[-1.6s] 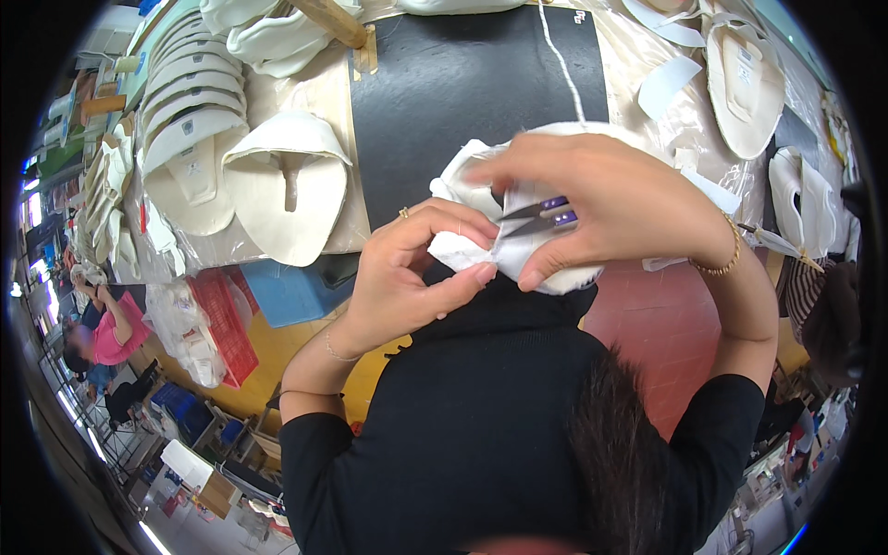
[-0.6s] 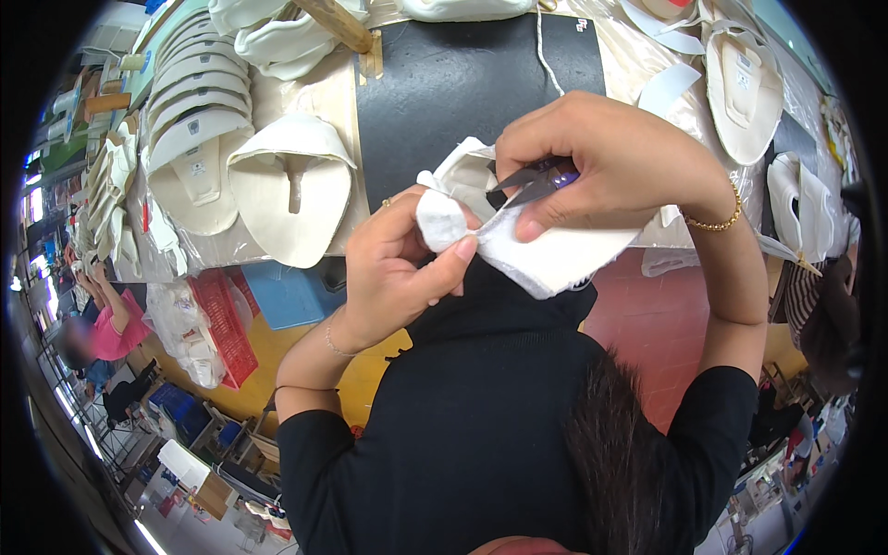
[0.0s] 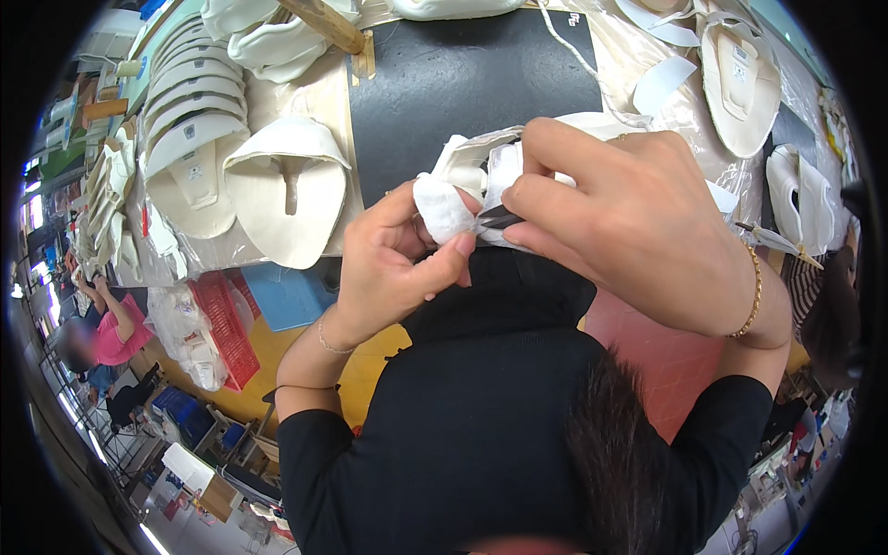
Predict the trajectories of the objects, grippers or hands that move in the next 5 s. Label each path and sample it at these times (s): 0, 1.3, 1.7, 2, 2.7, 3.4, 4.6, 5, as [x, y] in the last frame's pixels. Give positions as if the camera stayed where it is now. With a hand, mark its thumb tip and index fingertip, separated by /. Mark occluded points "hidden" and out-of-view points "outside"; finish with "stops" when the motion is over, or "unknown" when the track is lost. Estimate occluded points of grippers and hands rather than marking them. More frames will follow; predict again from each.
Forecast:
white fabric shoe upper: [506, 187] [529, 223] [518, 219] [510, 208] [481, 198] [490, 204] [513, 169] [510, 172]
purple thread snips: [502, 216] [536, 175] [525, 158] [535, 141] [507, 214] [552, 192] [510, 231] [500, 237]
left hand: [467, 240]/[471, 197] [478, 258]/[480, 220] [466, 227]/[458, 205] [461, 230]/[457, 206] [467, 237]/[475, 207] [476, 251]/[469, 215] [456, 262]/[447, 210] [459, 270]/[453, 226]
right hand: [536, 231]/[543, 201] [530, 251]/[512, 205] [518, 234]/[502, 182] [507, 204]/[499, 133] [537, 226]/[542, 192] [541, 234]/[532, 172] [576, 267]/[522, 207] [569, 263]/[518, 213]

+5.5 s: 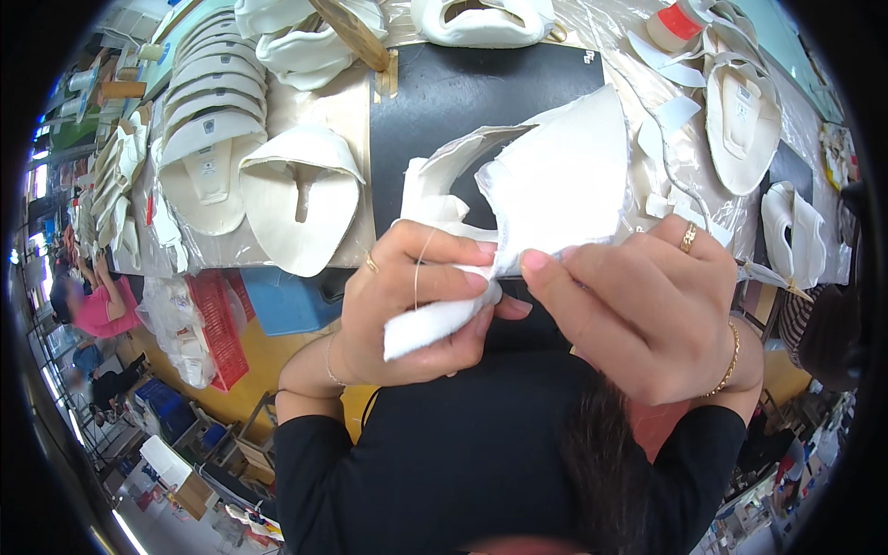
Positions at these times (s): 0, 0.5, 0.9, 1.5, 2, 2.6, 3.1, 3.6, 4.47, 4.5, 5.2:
white fabric shoe upper: [520, 201] [524, 208] [525, 213] [506, 172] [496, 194] [513, 230] [502, 219] [477, 268] [512, 251] [518, 253] [554, 240]
purple thread snips: [516, 277] [523, 293] [515, 293] [560, 242] [539, 241] [579, 215] [578, 146] [522, 224] [616, 154] [610, 156] [609, 180]
left hand: [480, 304]/[488, 280] [488, 321]/[498, 300] [487, 325]/[499, 298] [500, 299]/[494, 269] [487, 291]/[463, 247] [497, 270]/[487, 245] [460, 243]/[461, 209] [449, 232]/[479, 197] [517, 218]/[518, 167] [526, 229]/[518, 177] [525, 258]/[522, 213]
right hand: [586, 311]/[548, 262] [589, 316]/[551, 277] [585, 322]/[548, 275] [535, 295]/[480, 209] [540, 265]/[518, 231] [546, 285]/[534, 219] [537, 236]/[519, 138] [549, 254]/[519, 211] [565, 231]/[553, 116] [568, 242]/[550, 132] [590, 247]/[572, 188]

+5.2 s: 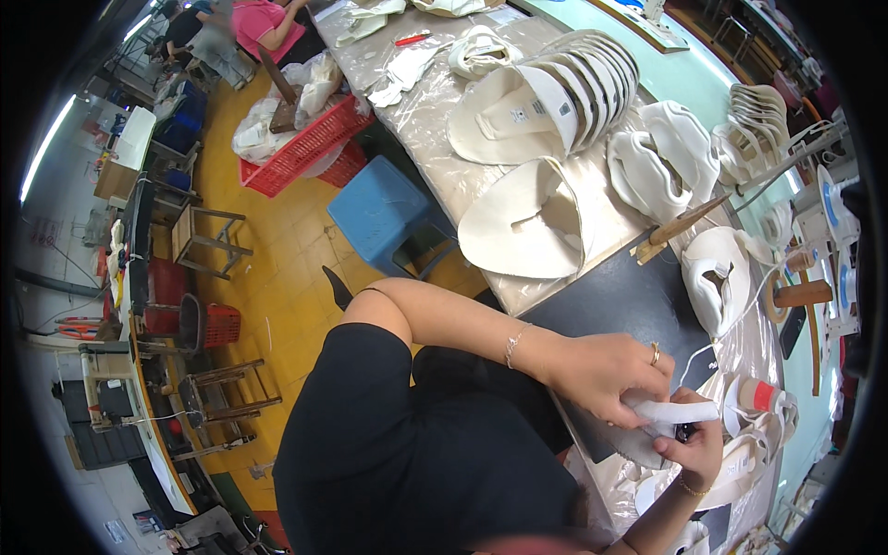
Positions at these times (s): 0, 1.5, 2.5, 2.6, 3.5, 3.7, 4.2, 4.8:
white fabric shoe upper: [641, 430] [659, 406] [623, 382] [622, 378] [666, 404] [656, 405] stops
purple thread snips: [684, 432] [668, 401] [656, 404] [655, 398] [718, 411] [693, 413] [682, 412] [682, 410]
left hand: [628, 424]/[651, 406] [652, 406]/[681, 388] [594, 374]/[629, 343] [601, 365]/[630, 327] [664, 378]/[677, 361] [665, 390]/[681, 370] [656, 410]/[687, 387] [650, 413]/[676, 388]
right hand: [651, 448]/[663, 417] [666, 432]/[680, 422] [634, 424]/[652, 395] [633, 424]/[648, 398] [684, 415]/[725, 390] [680, 430]/[708, 414] [674, 433]/[694, 417] [673, 437]/[696, 422]

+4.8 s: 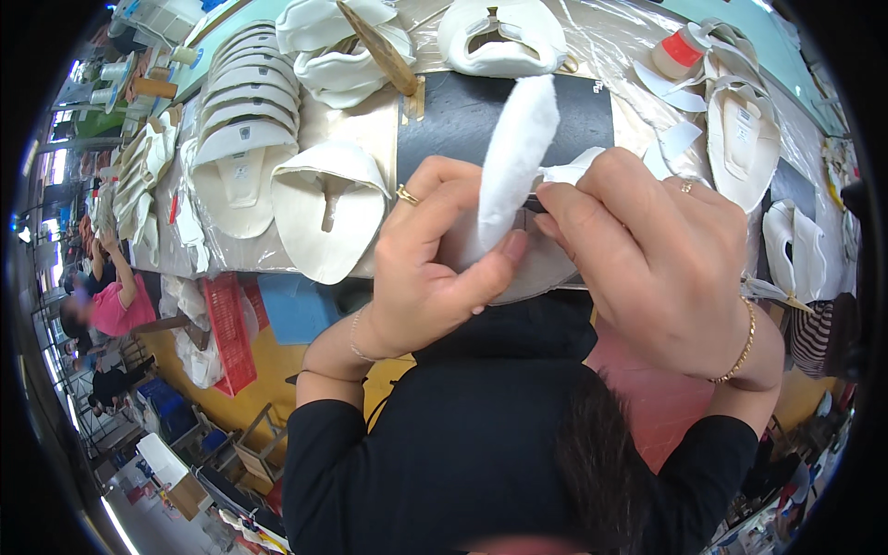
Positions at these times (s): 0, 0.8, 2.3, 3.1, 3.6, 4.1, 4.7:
white fabric shoe upper: [524, 229] [508, 221] [545, 171] [552, 176] [567, 190] stops
purple thread snips: [536, 204] [535, 210] [536, 235] [569, 242] [561, 257] [561, 262] [562, 265]
left hand: [518, 243]/[512, 188] [494, 238]/[509, 175] [498, 248]/[495, 219] [512, 263]/[512, 240] [515, 259]/[519, 225] [517, 279]/[522, 241] [523, 283]/[532, 247]
right hand: [575, 234]/[568, 194] [571, 236]/[566, 197] [536, 249]/[542, 218] [567, 244]/[563, 221] [581, 279]/[574, 236] [591, 275]/[573, 246] [592, 281]/[570, 252]

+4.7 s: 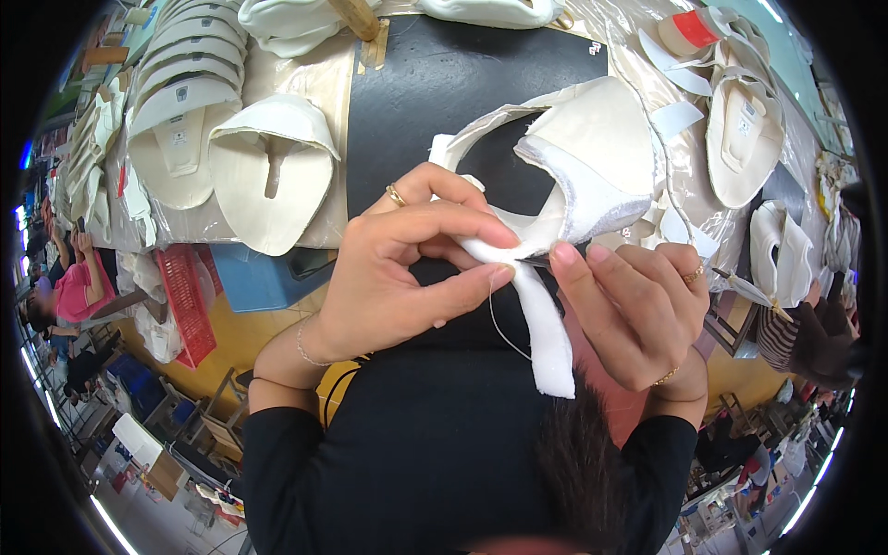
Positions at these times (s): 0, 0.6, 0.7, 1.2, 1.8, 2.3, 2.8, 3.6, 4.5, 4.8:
white fabric shoe upper: [555, 173] [548, 177] [545, 176] [533, 168] [539, 156] [563, 157] [566, 159] [507, 189] [528, 141] [543, 138]
purple thread snips: [544, 262] [600, 294] [570, 284] [573, 276] [621, 182] [567, 216] [559, 219] [563, 181] [662, 149] [673, 153]
left hand: [495, 281]/[509, 239] [496, 290]/[496, 252] [504, 291]/[495, 257] [489, 272]/[496, 245] [498, 220]/[504, 183] [517, 231]/[528, 186] [515, 243]/[528, 197] [473, 222]/[461, 217] [482, 225]/[490, 207] [499, 226]/[510, 192]
right hand: [577, 280]/[557, 251] [566, 271]/[566, 216] [552, 266]/[545, 222] [556, 246]/[551, 223] [572, 181]/[580, 97] [595, 238]/[602, 203] [592, 239]/[592, 199] [504, 208]/[542, 184] [583, 137]/[606, 142] [608, 145]/[624, 154]

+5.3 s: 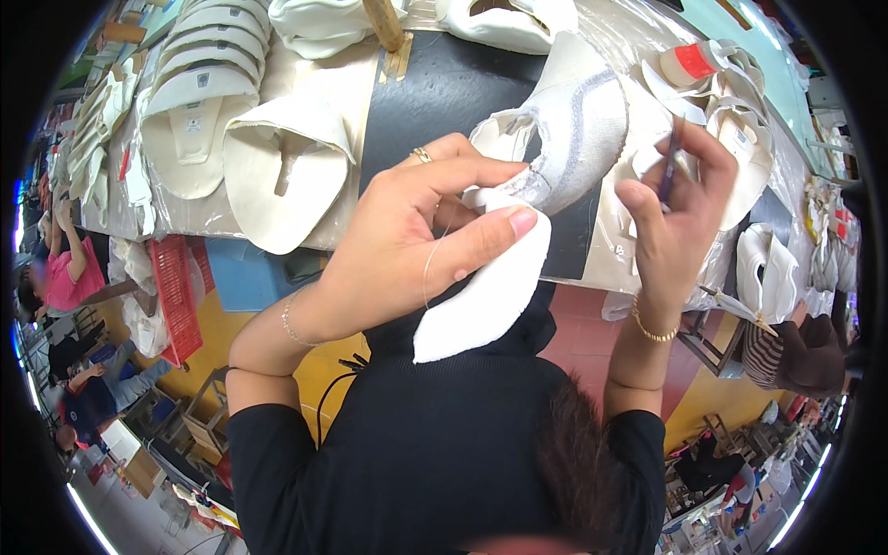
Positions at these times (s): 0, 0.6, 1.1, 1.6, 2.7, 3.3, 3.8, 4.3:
white fabric shoe upper: [552, 153] [571, 159] [573, 160] [570, 154] [567, 157] [580, 160] [578, 163] [544, 155]
purple thread snips: [670, 164] [572, 225] [569, 233] [597, 244] [642, 203] [559, 208] [552, 215] [567, 250]
left hand: [521, 226]/[526, 187] [538, 256]/[530, 203] [540, 265]/[539, 208] [543, 265]/[519, 225] [509, 207]/[520, 169] [520, 234]/[534, 176] [526, 244]/[538, 188] [530, 262]/[502, 218]
right hand: [609, 170]/[652, 138] [600, 243]/[590, 212] [599, 247]/[595, 227] [577, 242]/[574, 196] [577, 216]/[617, 160] [598, 228]/[588, 200] [596, 246]/[580, 207] [562, 236]/[546, 221]

